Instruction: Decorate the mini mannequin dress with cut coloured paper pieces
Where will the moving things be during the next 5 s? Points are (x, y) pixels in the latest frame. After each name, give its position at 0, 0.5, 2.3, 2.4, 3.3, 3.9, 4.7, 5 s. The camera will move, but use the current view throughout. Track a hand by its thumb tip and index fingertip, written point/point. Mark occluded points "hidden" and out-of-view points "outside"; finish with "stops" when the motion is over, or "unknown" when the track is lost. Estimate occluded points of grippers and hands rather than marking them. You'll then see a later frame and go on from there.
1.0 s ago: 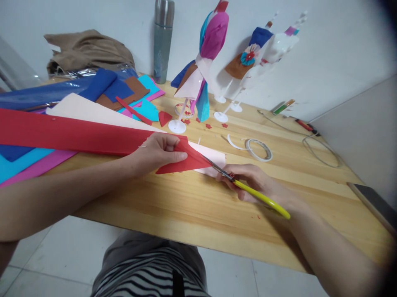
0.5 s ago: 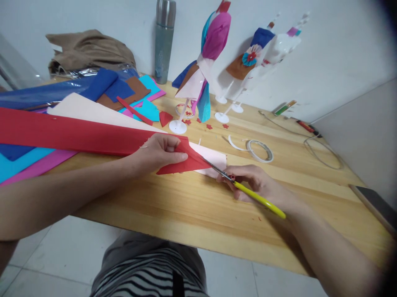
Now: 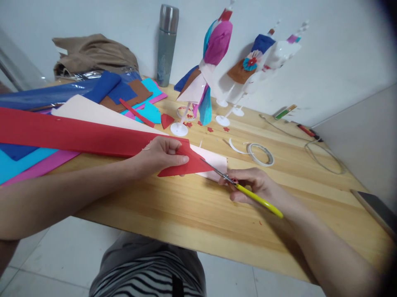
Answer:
scissors with yellow and red handles: (236, 185) (239, 186) (228, 184) (228, 184) (229, 187) stops
red paper triangle: (191, 163) (193, 164) (195, 172) (195, 172) hidden (198, 178) stops
left hand: (193, 164)/(181, 165) (195, 166)/(185, 166) (194, 170)/(186, 171) (194, 170)/(186, 171) unknown

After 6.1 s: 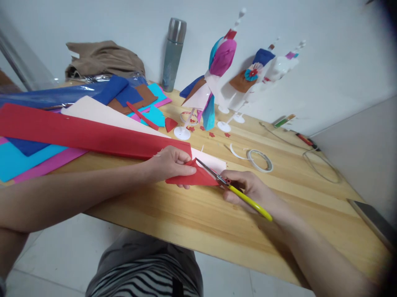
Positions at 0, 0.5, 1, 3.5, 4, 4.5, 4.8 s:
scissors with yellow and red handles: (229, 186) (230, 189) (237, 182) (214, 192) stops
red paper triangle: (197, 176) (198, 182) (199, 184) (204, 179) (225, 161) (253, 122) (302, 71)
left hand: (200, 175)/(191, 180) (199, 183)/(194, 187) (203, 181)/(195, 187) (210, 175)/(197, 182) (224, 155)/(222, 154) (254, 127)/(248, 101) (313, 83)/(266, 101)
right hand: (219, 199)/(228, 196) (221, 199)/(233, 199) (223, 192)/(229, 191) unknown

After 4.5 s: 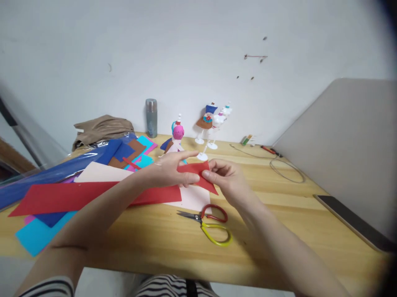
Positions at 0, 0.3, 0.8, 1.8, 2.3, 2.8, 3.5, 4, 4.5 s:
red paper triangle: (200, 176) (211, 151) (207, 169) (206, 166) (213, 158) (195, 167) (178, 154) stops
left hand: (199, 181)/(200, 157) (213, 161)/(205, 162) (201, 172)/(189, 173) (198, 169)/(189, 176) (184, 160)/(179, 166) (164, 139)/(164, 139) (170, 140)/(172, 139) (174, 150)/(177, 137) (174, 156)/(176, 146)
right hand: (201, 172)/(206, 175) (215, 152)/(216, 156) (206, 160)/(208, 161) (206, 155)/(209, 159) (217, 147)/(220, 153) (195, 158)/(201, 161) (181, 146)/(187, 149) (183, 146)/(186, 149) (181, 146)/(184, 148)

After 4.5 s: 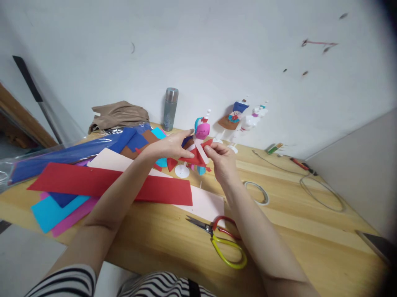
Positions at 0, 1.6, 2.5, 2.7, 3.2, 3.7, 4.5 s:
left hand: (192, 156)/(196, 145) (191, 156)/(195, 145) (199, 152)/(195, 145) (198, 153)/(195, 145) (183, 149)/(181, 147) (182, 157)/(177, 158) (181, 156)/(178, 158)

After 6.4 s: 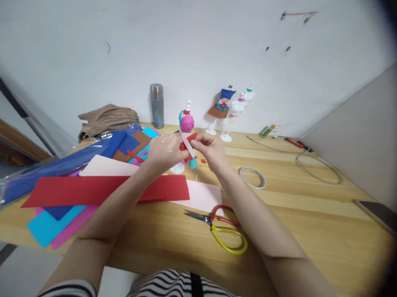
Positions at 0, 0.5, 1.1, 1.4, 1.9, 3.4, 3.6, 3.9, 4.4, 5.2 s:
red paper triangle: (188, 145) (185, 147) (185, 147) (186, 147) (186, 146) (183, 149) (183, 149) (182, 151) (182, 153) (183, 145)
left hand: (187, 149)/(178, 149) (183, 148)/(176, 149) (184, 147)/(175, 148) (184, 147)/(174, 148) (183, 145)/(176, 147) (179, 149)/(177, 150) (181, 150)/(176, 151) (185, 144)/(172, 145) (186, 142)/(184, 131) (183, 143)/(182, 135)
right hand: (189, 141)/(192, 145) (188, 159)/(193, 157) (190, 153)/(191, 153) (192, 150)/(195, 154) (190, 151)/(197, 157) (188, 133)/(187, 136) (187, 134)/(185, 131) (187, 134)/(184, 132) (185, 136)/(183, 132) (191, 146)/(194, 148)

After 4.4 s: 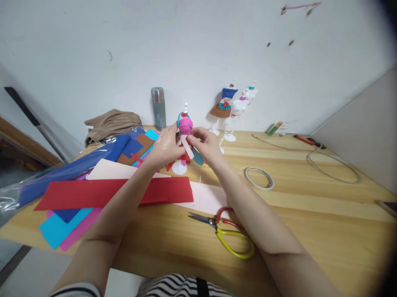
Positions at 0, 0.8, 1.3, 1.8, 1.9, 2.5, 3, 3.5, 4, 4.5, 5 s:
red paper triangle: (184, 155) (185, 147) (186, 149) (186, 148) (185, 149) (179, 153) (179, 153) (179, 153) (184, 148) (183, 150) (183, 144)
left hand: (188, 144)/(186, 133) (184, 145)/(183, 137) (188, 145)/(185, 139) (188, 146)/(185, 140) (187, 148)/(184, 140) (175, 149)/(179, 131) (184, 151)/(176, 141) unknown
right hand: (186, 138)/(184, 134) (193, 147)/(196, 150) (187, 140)/(191, 146) (188, 143)/(189, 146) (188, 143)/(189, 146) (187, 143)/(189, 147) (186, 144)/(188, 147) (185, 143)/(187, 147) (186, 143)/(188, 145) (187, 141)/(188, 143) (191, 143)/(193, 147)

